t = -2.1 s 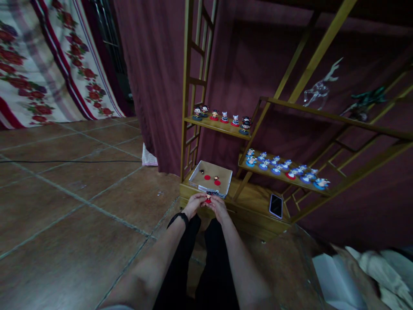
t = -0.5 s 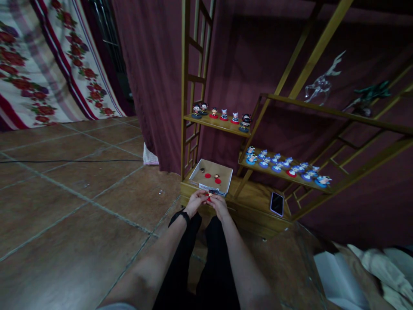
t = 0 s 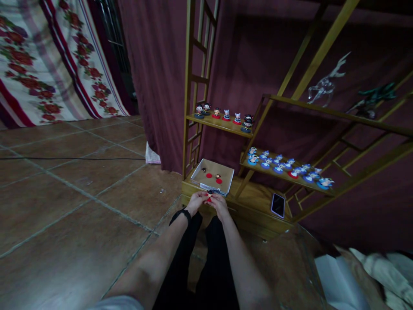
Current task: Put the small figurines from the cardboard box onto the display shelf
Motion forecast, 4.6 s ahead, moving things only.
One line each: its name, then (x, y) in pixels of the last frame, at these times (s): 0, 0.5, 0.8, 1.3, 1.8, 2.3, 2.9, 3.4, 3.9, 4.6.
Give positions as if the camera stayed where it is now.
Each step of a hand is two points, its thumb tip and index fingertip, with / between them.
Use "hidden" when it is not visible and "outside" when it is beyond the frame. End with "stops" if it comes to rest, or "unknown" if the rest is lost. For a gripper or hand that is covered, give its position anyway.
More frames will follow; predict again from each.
left hand: (211, 198)/(209, 196) (211, 198)/(210, 195) (211, 197)/(210, 195) (209, 196)/(209, 195) (210, 198)/(210, 193) (207, 195)/(209, 191) (203, 192)/(207, 191) (204, 191)/(208, 195) stops

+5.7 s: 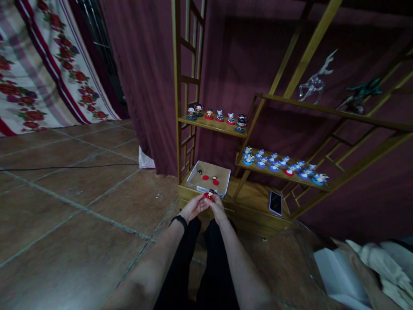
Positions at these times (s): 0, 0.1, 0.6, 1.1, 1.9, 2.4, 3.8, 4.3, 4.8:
right hand: (207, 200)/(209, 195) (206, 200)/(210, 195) (208, 199)/(208, 195) (208, 199)/(208, 196) (210, 197)/(208, 196) stops

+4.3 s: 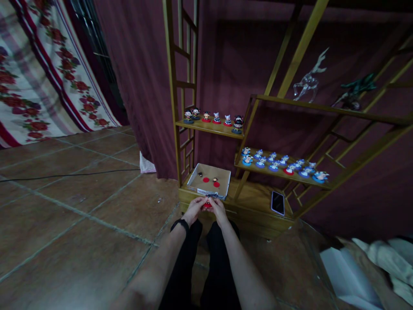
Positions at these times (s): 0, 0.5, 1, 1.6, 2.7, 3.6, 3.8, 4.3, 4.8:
left hand: (208, 199)/(208, 202) (206, 197)/(208, 200) (208, 199)/(209, 202) (206, 198)/(207, 200) (206, 199)/(207, 200) (207, 199)/(208, 201) (206, 198)/(208, 201) (209, 203)/(209, 200) (212, 208)/(212, 202)

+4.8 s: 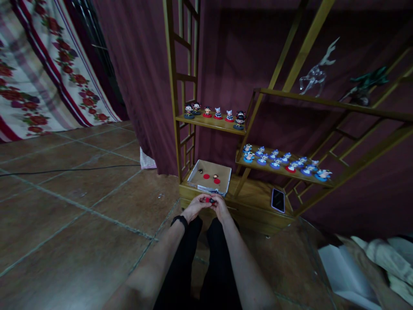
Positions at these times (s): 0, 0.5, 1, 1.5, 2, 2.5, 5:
left hand: (212, 205)/(212, 199) (212, 206)/(212, 200) (210, 200)/(210, 196) (209, 198)/(210, 194) (207, 196)/(209, 196) (209, 200)/(210, 196) (210, 201)/(208, 194)

